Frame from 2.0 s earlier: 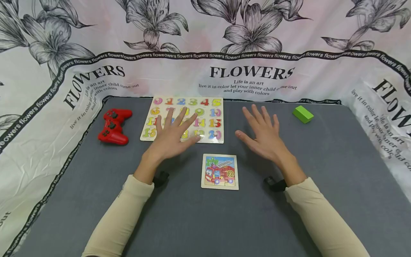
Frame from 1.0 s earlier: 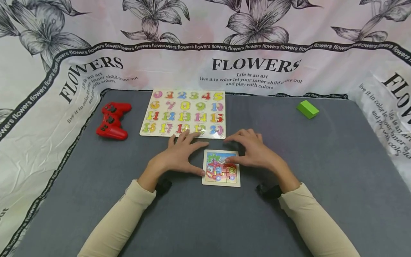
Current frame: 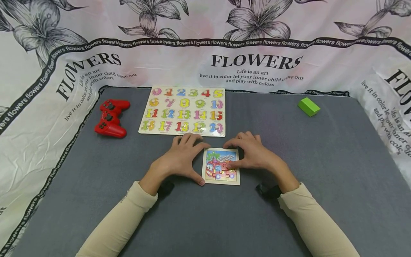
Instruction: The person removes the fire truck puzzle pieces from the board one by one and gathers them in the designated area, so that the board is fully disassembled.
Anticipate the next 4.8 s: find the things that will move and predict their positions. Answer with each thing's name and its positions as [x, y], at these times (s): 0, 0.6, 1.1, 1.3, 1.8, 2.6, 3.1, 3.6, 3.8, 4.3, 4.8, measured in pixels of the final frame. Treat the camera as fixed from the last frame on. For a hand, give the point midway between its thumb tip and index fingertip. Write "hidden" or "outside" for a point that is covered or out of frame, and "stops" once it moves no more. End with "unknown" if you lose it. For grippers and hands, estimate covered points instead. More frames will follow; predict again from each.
right hand: [229, 158] [230, 158] [230, 158] [231, 157] [232, 158] [223, 154] [218, 153] [218, 154] stops

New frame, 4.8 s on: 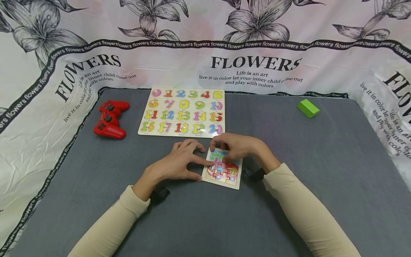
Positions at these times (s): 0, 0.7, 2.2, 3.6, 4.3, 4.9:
green and blue corner puzzle piece: [215, 155] [217, 159] [218, 159] [218, 158] [220, 155] [238, 135]
right hand: [221, 157] [222, 159] [224, 158] [221, 157] [222, 151] [240, 132]

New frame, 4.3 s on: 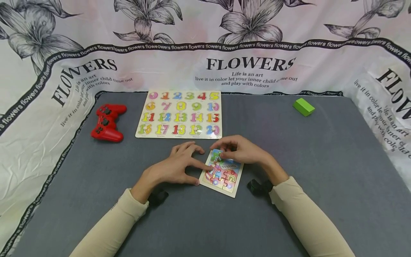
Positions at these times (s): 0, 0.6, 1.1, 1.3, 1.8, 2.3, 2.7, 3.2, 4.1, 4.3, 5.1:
green and blue corner puzzle piece: [216, 155] [234, 135] [242, 127] [242, 123] [241, 119] [242, 119] [242, 118] [241, 117] [241, 111] stops
right hand: [219, 152] [236, 132] [244, 123] [244, 120] [243, 115] [244, 119] [244, 118] [245, 117] [246, 109] [246, 116] [242, 160]

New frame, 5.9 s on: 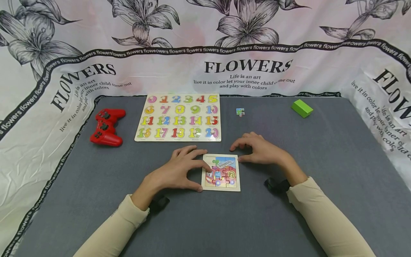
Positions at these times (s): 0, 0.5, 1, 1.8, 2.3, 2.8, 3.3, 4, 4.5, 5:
blue and green edge puzzle piece: [220, 161] [220, 161] [220, 161] [220, 161] [219, 161] [219, 160] [219, 159] [219, 158] [228, 147] [246, 127]
right hand: [237, 155] [223, 161] [223, 161] [222, 162] [222, 162] [222, 162] [219, 160] [223, 157] [231, 146] [250, 124]

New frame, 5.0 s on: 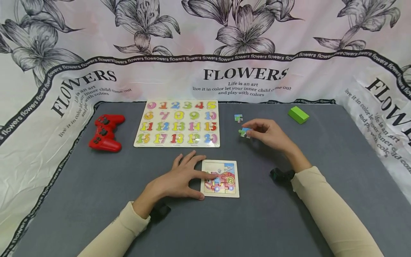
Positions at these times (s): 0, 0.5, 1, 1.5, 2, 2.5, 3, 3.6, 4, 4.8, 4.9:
blue and green edge puzzle piece: [245, 132] [253, 121] [252, 119] stops
right hand: [248, 130] [256, 119] [254, 116] [255, 119] [255, 118] [255, 117] [255, 116] [249, 128] [239, 148] [230, 167] [230, 167]

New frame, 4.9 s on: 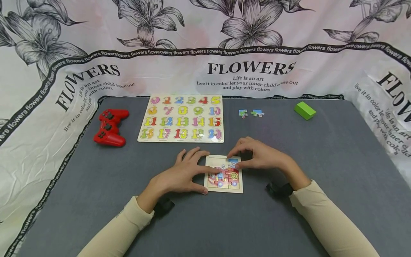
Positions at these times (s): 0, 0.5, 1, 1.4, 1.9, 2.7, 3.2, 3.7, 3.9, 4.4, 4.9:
blue ladder corner puzzle piece: [233, 163] [233, 163] [233, 163] [233, 163] [233, 163] [235, 164] [234, 163] [233, 163] [233, 163] [233, 163] [240, 152]
right hand: [235, 163] [234, 168] [234, 169] [234, 169] [234, 169] [234, 169] [234, 164] [233, 166] [233, 167] [234, 165] [241, 154]

